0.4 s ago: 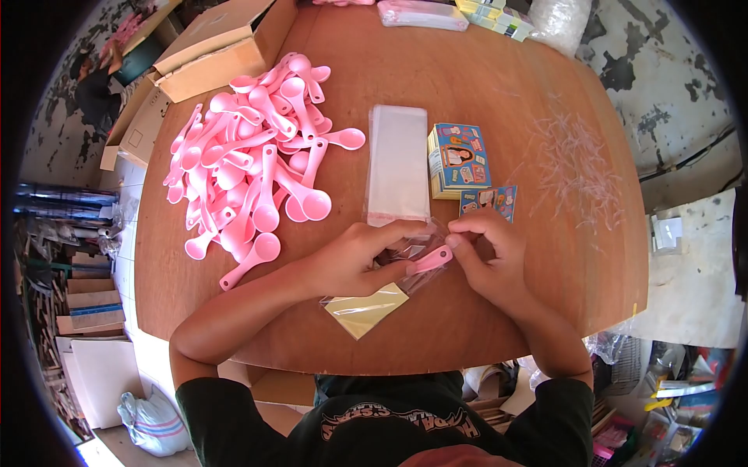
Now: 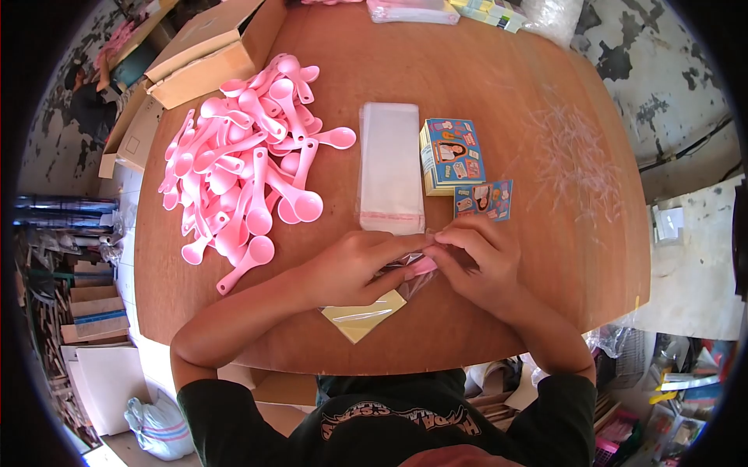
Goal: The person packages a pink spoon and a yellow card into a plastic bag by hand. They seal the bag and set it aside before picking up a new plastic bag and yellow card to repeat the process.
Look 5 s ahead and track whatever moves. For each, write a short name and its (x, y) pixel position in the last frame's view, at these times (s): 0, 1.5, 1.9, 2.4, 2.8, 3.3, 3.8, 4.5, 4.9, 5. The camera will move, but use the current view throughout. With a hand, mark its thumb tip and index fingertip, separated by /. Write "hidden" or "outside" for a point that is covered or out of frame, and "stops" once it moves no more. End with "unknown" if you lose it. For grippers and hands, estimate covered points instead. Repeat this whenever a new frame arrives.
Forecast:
clear plastic bag with pink spoon and yellow card: (386, 294) (389, 295) (385, 296) (394, 279) (389, 277) (387, 279) (379, 275) (400, 218) (422, 227) (419, 241)
thin clear adhesive backing strip: hidden (470, 234) (499, 192) (468, 218) (461, 223) (555, 173) hidden hidden hidden hidden
left hand: (407, 275)/(430, 242) (408, 273)/(429, 250) (402, 276)/(429, 254) (402, 266)/(419, 224) (403, 261)/(413, 208) (404, 261)/(414, 206) (395, 263)/(391, 191) (402, 283)/(394, 190) (405, 266)/(400, 202) (407, 261)/(406, 205)
right hand: (433, 247)/(443, 235) (489, 211)/(491, 212) (521, 179)/(530, 167) (477, 229)/(465, 189) (475, 216)/(459, 201) (558, 148)/(554, 140) (429, 216)/(424, 196) (421, 179)/(414, 166) (435, 208)/(425, 179) (434, 212)/(428, 198)

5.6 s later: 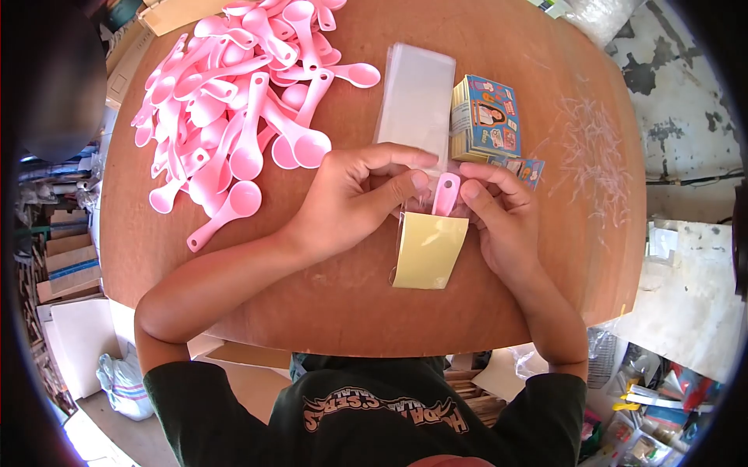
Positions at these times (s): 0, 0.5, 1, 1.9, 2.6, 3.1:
left hand: (421, 181)/(433, 169) (408, 186)/(434, 182) (419, 194)/(423, 195) (242, 351)/(246, 340) (382, 167)/(401, 154) (384, 184)/(405, 169)
right hand: (470, 186)/(458, 169) (472, 199)/(461, 189) (470, 209)/(460, 194) (463, 210)/(454, 178) (436, 200)/(434, 176) (432, 195)/(434, 178)

